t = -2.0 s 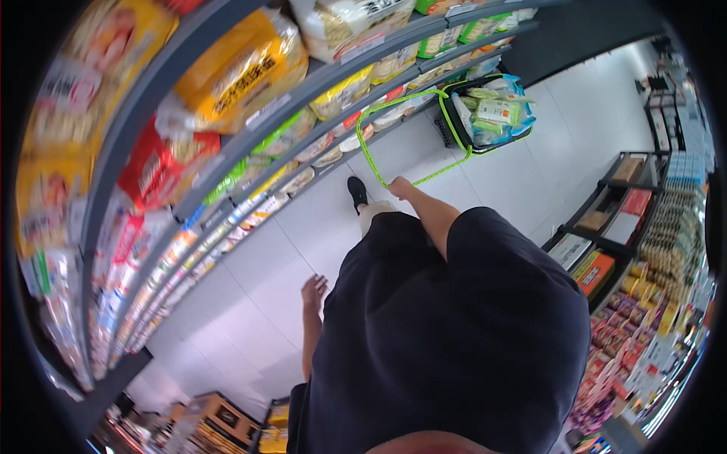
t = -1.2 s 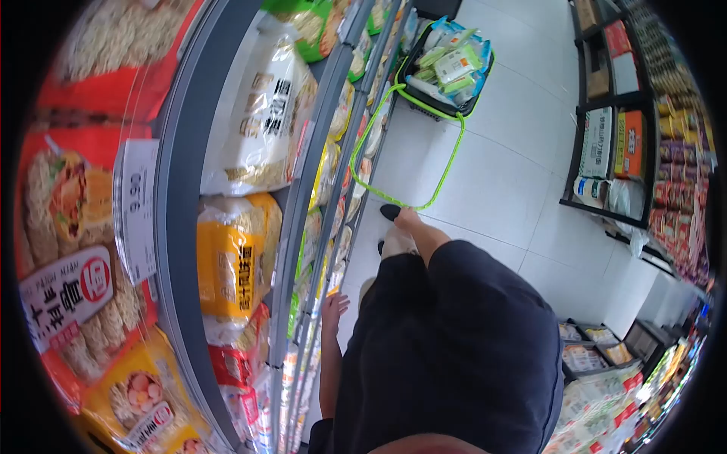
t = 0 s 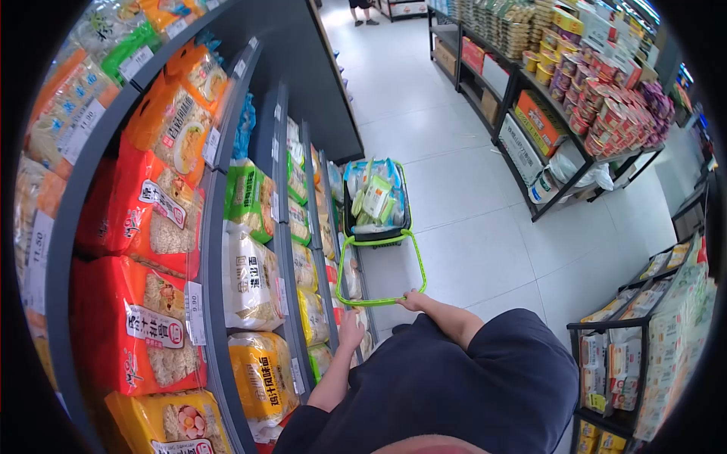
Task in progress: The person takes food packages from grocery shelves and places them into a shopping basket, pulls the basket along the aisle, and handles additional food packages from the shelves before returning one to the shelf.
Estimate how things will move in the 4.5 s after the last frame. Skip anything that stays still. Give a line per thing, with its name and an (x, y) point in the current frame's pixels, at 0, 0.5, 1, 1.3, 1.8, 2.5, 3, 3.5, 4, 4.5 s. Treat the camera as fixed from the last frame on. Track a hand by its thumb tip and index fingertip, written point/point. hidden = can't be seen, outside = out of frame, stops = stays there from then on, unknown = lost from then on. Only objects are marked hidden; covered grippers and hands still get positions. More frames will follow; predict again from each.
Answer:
black shopping basket with green handle: (376, 202) (377, 231) (386, 264) (387, 281) (393, 299) (400, 343) (400, 371) (408, 389) (407, 425) (412, 444)
left hand: (360, 323)/(357, 314) (371, 340)/(369, 330) (389, 367)/(385, 358) (390, 387)/(386, 381) (382, 397)/(377, 392) (386, 420)/(382, 415) (392, 444)/(386, 438) outside/(387, 452) outside outside
right hand: (396, 301)/(404, 297) (407, 323)/(416, 316) (425, 355)/(433, 347) (428, 377)/(431, 371) (426, 391)/(426, 388) (426, 417)/(429, 410) (430, 439)/(433, 434) (432, 453)/(433, 448) outside outside

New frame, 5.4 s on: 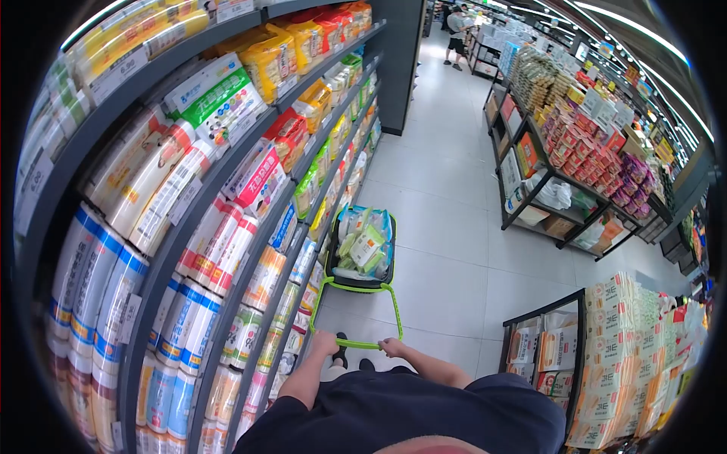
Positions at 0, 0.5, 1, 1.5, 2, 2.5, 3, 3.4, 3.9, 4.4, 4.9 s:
black shopping basket with green handle: (362, 247) (346, 277) (317, 334) (300, 383) (306, 414) (320, 430) (309, 450) (301, 450) outside outside outside
left hand: (334, 346)/(331, 343) (341, 371)/(338, 368) (319, 400)/(317, 397) (297, 437)/(293, 432) (306, 453)/(300, 448) outside outside outside outside outside outside
right hand: (377, 342)/(381, 349) (384, 364)/(386, 369) (361, 395)/(364, 400) (346, 444)/(340, 436) outside outside outside outside outside outside outside

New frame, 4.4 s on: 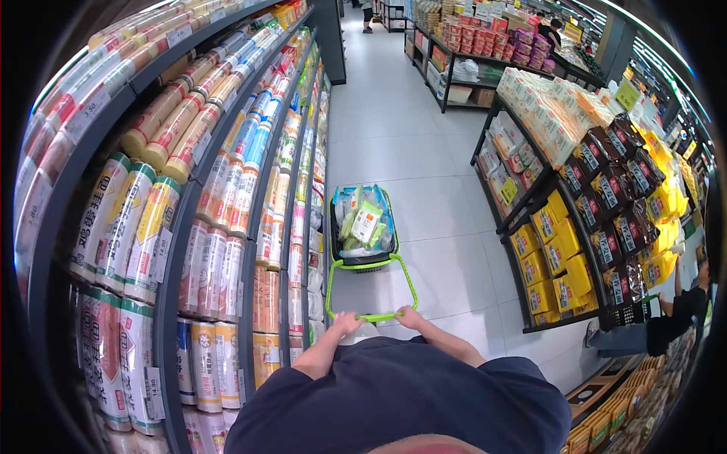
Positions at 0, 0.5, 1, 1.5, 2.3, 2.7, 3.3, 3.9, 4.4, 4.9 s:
black shopping basket with green handle: (363, 227) (356, 261) (357, 282) (367, 314) (379, 378) (375, 408) (375, 446) outside outside outside
left hand: (365, 319)/(356, 316) (353, 359)/(350, 355) (339, 369)/(334, 374) (350, 394)/(345, 394) (367, 450)/(363, 449) outside outside outside outside outside
right hand: (395, 315)/(398, 310) (392, 359)/(391, 357) (377, 375)/(378, 369) (389, 398)/(390, 393) (402, 453)/(404, 450) outside outside outside outside outside

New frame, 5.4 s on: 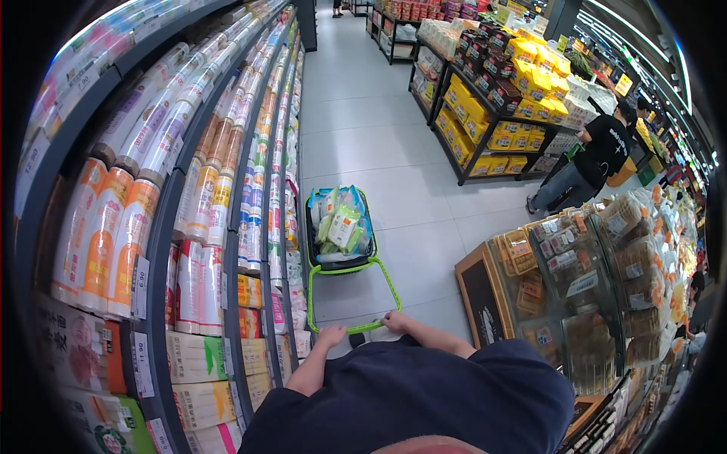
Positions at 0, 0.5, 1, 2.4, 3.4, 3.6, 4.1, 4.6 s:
black shopping basket with green handle: (341, 229) (361, 257) (378, 290) (361, 388) (392, 433) (393, 439) outside outside
left hand: (345, 328)/(341, 329) (354, 344)/(349, 346) (362, 373)/(356, 374) (369, 428)/(364, 430) (386, 443)/(381, 445) (384, 447)/(382, 451) outside outside
right hand: (381, 320)/(384, 321) (392, 338)/(394, 338) (401, 373)/(404, 365) (406, 431)/(411, 423) (426, 440)/(433, 432) (423, 444)/(430, 437) outside/(413, 452) outside

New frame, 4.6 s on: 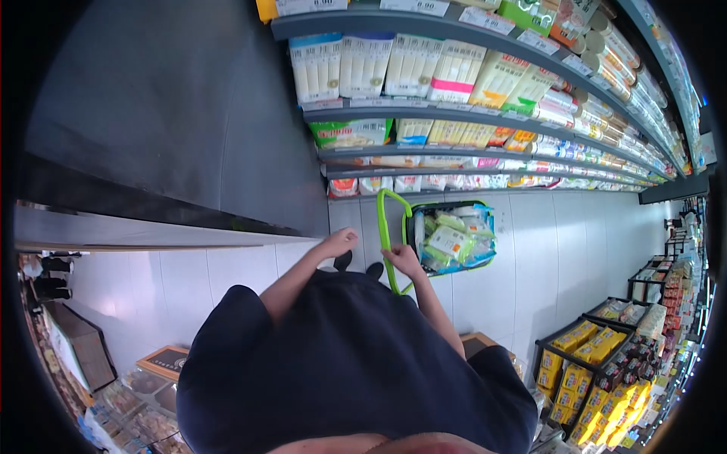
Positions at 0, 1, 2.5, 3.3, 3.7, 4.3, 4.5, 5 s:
black shopping basket with green handle: (450, 238) (479, 254) stops
green and white bag of sliced noodles: (351, 133) (361, 134) (378, 226) (390, 219) (394, 213) (388, 216) (389, 217) (398, 221)
left hand: (357, 238)/(355, 233) (343, 120)/(353, 132) (346, 199)/(332, 192) (359, 196)/(366, 194) (357, 193)/(358, 186) (351, 196)/(353, 189) (350, 194)/(353, 189) (366, 199)/(380, 204)
right hand: (384, 251)/(390, 258) (436, 267)/(441, 264) (428, 236)/(425, 240) (450, 247)/(440, 233) (459, 232)/(444, 221) (457, 229)/(440, 220) (455, 230)/(439, 221) (465, 244)/(436, 226)

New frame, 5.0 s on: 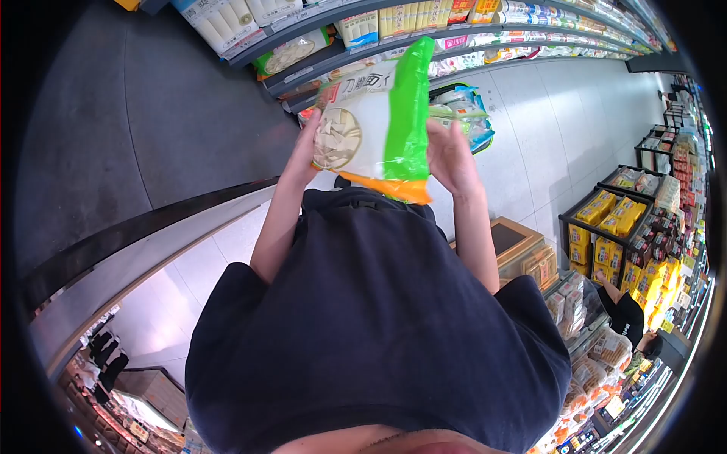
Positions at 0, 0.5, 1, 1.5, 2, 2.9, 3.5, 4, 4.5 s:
black shopping basket with green handle: (457, 116) (457, 116) (457, 116) (457, 116) (457, 116) (457, 116) (500, 170) (568, 197) (593, 156)
green and white bag of sliced noodles: (373, 125) (362, 116) (369, 122) (352, 129) (345, 137) (379, 168) (483, 208) (522, 227) (528, 182)
left hand: (320, 113)/(340, 113) (359, 134)/(390, 134) (336, 130)/(356, 122) (311, 132)/(337, 128) (319, 142)/(321, 128) (333, 147)/(331, 142) (362, 161)/(359, 160) (393, 176)/(378, 172) (421, 143)/(413, 144)
right hand: (448, 121)/(407, 110) (408, 124)/(401, 114) (415, 120)/(404, 123) (401, 128)/(388, 134) (384, 143)/(381, 155) (400, 173)/(394, 176) (493, 209)/(487, 215) (528, 228)/(522, 235) (534, 184)/(529, 189)

